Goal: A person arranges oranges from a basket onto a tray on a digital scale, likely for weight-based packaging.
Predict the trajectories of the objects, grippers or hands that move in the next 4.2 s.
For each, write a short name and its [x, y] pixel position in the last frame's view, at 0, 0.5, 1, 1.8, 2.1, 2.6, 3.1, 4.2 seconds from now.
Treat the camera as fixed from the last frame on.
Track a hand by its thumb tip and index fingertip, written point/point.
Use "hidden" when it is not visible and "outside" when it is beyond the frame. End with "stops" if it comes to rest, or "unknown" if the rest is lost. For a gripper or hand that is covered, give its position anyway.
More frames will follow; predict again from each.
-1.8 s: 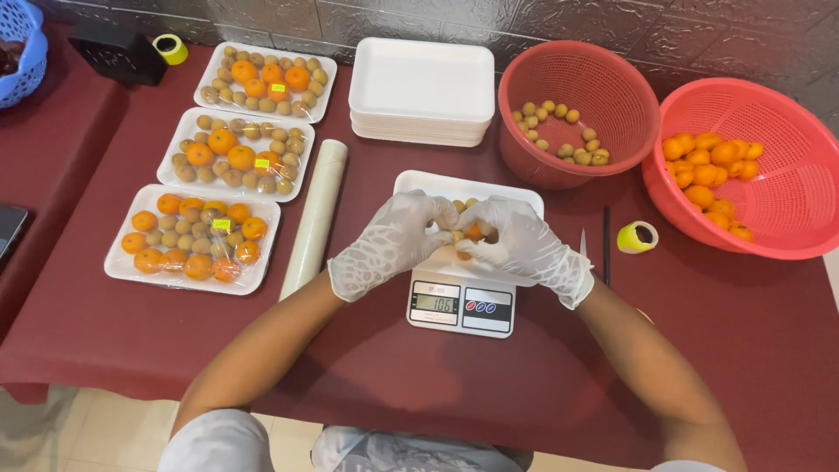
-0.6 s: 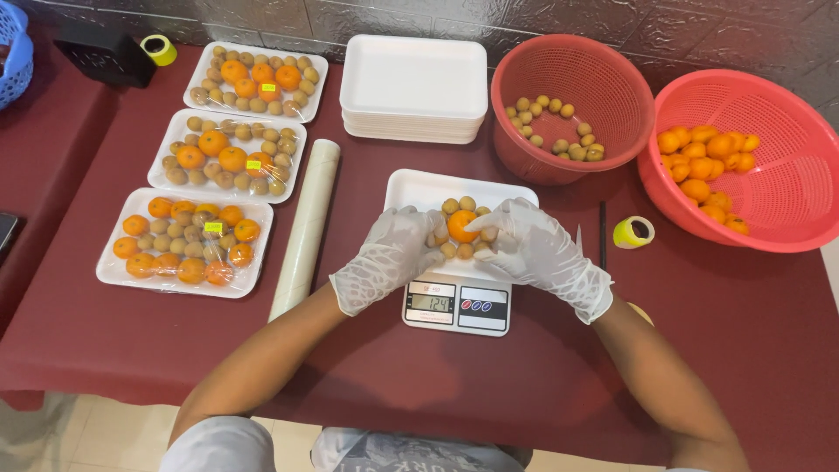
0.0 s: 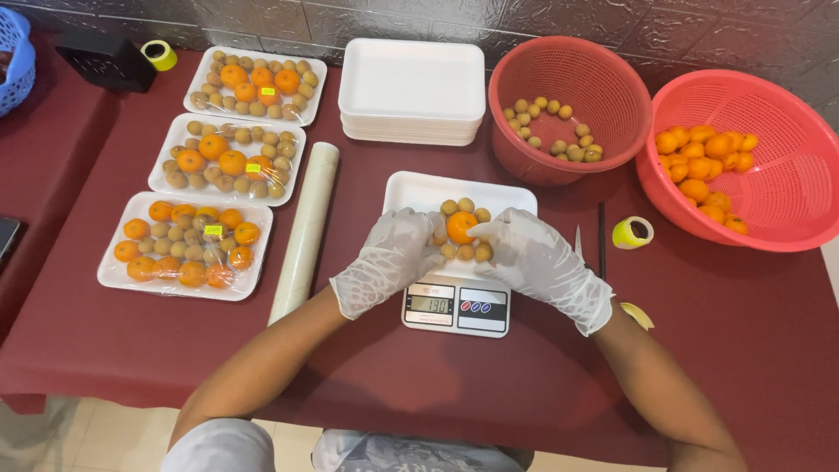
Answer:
left hand: [436, 265]/[434, 240] [434, 264]/[433, 216] [434, 262]/[437, 219] [460, 247]/[462, 213] [573, 249]/[576, 223] [673, 219]/[672, 204] [713, 179]/[719, 157] [693, 149]/[699, 145]
right hand: [475, 264]/[471, 236] [483, 267]/[481, 218] [483, 265]/[481, 222] [529, 262]/[525, 227] [606, 259]/[614, 231] [710, 219]/[729, 195] [728, 161]/[733, 150] [730, 156]/[729, 131]

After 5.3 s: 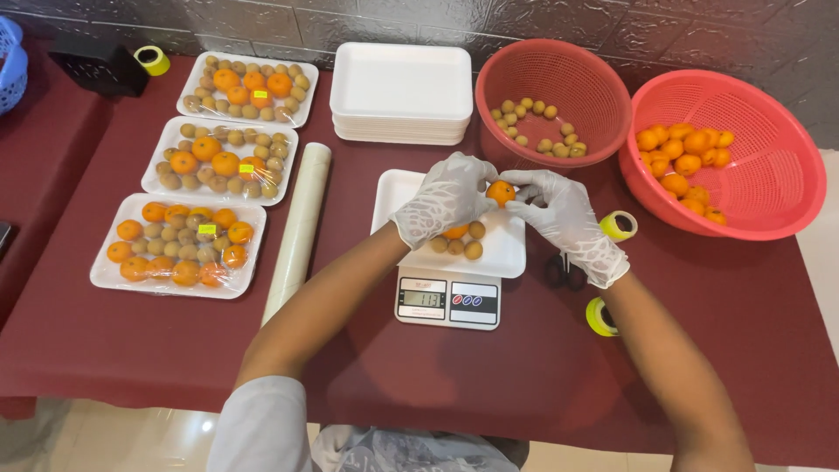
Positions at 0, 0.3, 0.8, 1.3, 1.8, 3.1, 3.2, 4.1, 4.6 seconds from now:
left hand: [495, 208]/[496, 179] [492, 205]/[494, 178] [485, 207]/[488, 187] [485, 207]/[485, 190] [477, 184]/[478, 164] [479, 171]/[482, 158] [482, 172]/[485, 159] [654, 160]/[655, 159] [689, 158]/[684, 159]
right hand: [501, 206]/[503, 172] [499, 205]/[501, 174] [497, 210]/[497, 180] [495, 211]/[497, 181] [507, 206]/[508, 175] [529, 197]/[533, 172] [533, 198]/[536, 173] [741, 178]/[751, 149] [714, 164]/[727, 142]

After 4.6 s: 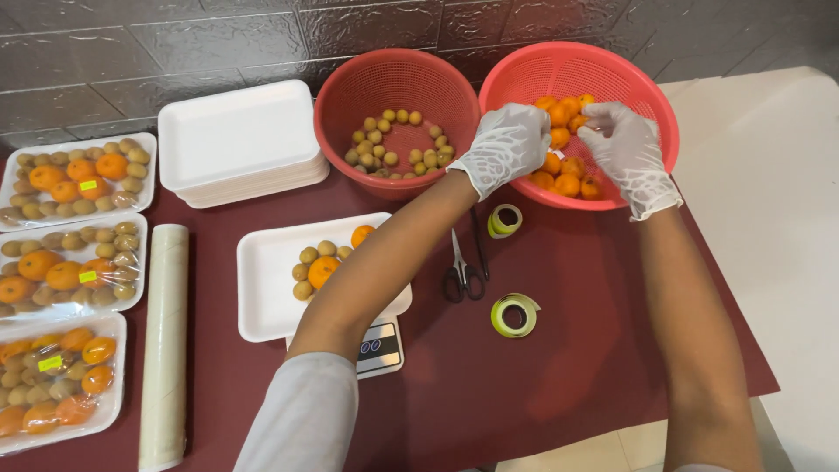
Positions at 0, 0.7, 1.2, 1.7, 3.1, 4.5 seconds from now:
small orange: hidden hidden [558, 145] [453, 214] [375, 290] [378, 289]
left hand: [547, 139]/[545, 139] [550, 162]/[546, 151] [537, 153]/[541, 148] [435, 226]/[435, 201] [368, 309]/[357, 288] [326, 285]/[324, 272]
right hand: [578, 135]/[583, 110] [551, 169]/[551, 156] [558, 165]/[564, 135] [448, 245]/[451, 193] [374, 313]/[362, 278] [380, 305]/[360, 271]

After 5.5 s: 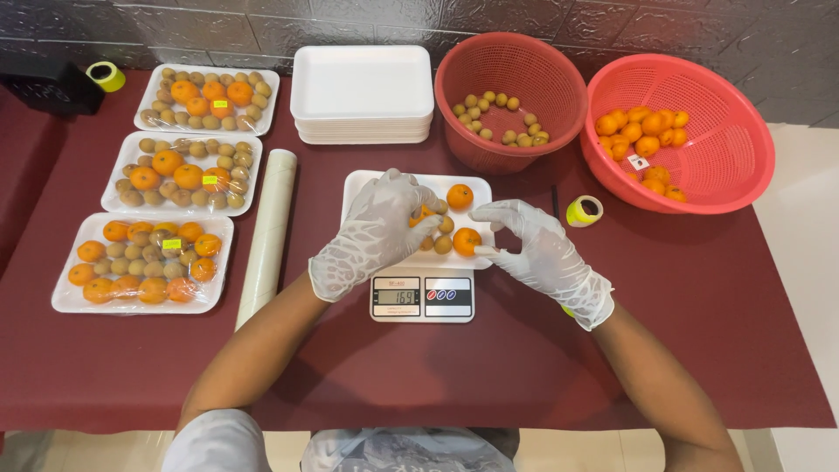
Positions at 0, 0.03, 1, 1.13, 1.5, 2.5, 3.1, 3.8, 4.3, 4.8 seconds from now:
small orange: hidden hidden hidden hidden hidden [646, 120] [469, 141] [374, 189] stops
left hand: [436, 228]/[436, 215] [437, 228]/[437, 216] [630, 164]/[626, 159] [643, 130]/[644, 136] [650, 138]/[640, 132] [628, 132]/[633, 111] [465, 159]/[466, 134] [373, 206]/[368, 184] stops
right hand: [483, 249]/[473, 216] [484, 249]/[474, 216] [684, 153]/[695, 127] [703, 130]/[708, 105] [666, 132]/[668, 99] [646, 133]/[658, 105] [472, 160]/[476, 127] [389, 199]/[377, 175] [383, 205]/[372, 181] [389, 200]/[377, 176]

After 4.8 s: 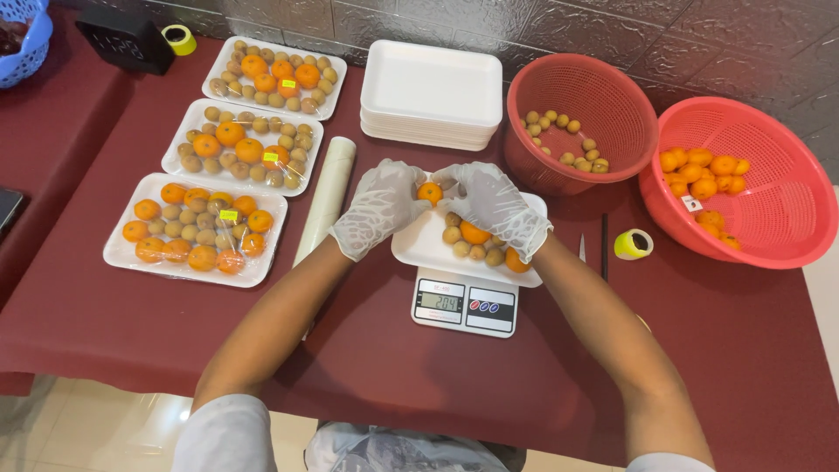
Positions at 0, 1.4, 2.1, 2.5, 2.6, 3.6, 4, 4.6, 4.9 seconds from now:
left hand: [428, 209]/[426, 183] [442, 197]/[442, 175] [479, 198]/[481, 179] [585, 224]/[588, 205] [602, 225]/[605, 206] [699, 198]/[694, 195] [695, 202]/[691, 203] [699, 195]/[721, 170] [694, 176]/[709, 153]
right hand: [447, 204]/[439, 178] [476, 200]/[472, 177] [538, 202]/[540, 175] [616, 223]/[623, 198] [632, 222]/[639, 198] [718, 217]/[716, 199] [706, 226]/[700, 207] [709, 196]/[727, 164] [693, 180]/[724, 146]

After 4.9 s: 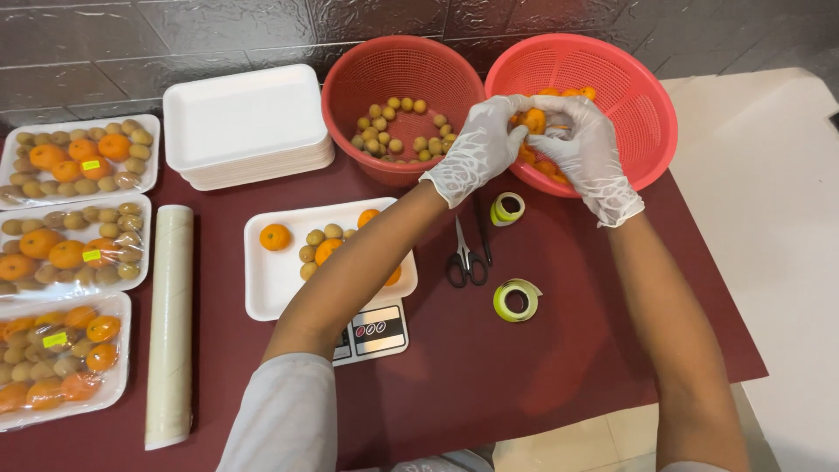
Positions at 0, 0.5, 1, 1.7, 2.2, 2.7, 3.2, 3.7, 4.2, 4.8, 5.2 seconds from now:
small orange: [532, 121] [435, 136] [307, 220] [259, 283] stops
left hand: [529, 129]/[534, 102] [439, 146]/[435, 122] [321, 233]/[319, 190] [273, 302]/[250, 245] [282, 297]/[267, 241] [280, 297]/[269, 250] [282, 295]/[268, 243] [276, 280]/[268, 239] [268, 271]/[266, 241] [271, 272]/[269, 243] [286, 263]/[286, 240]
right hand: [517, 139]/[532, 96] [425, 156]/[437, 111] [312, 231]/[305, 200] [273, 294]/[244, 266] [276, 299]/[248, 269] [282, 296]/[252, 266] [285, 288]/[253, 257] [300, 271]/[290, 245] [322, 244]/[314, 228] [350, 237]/[345, 221] [354, 242]/[348, 222]

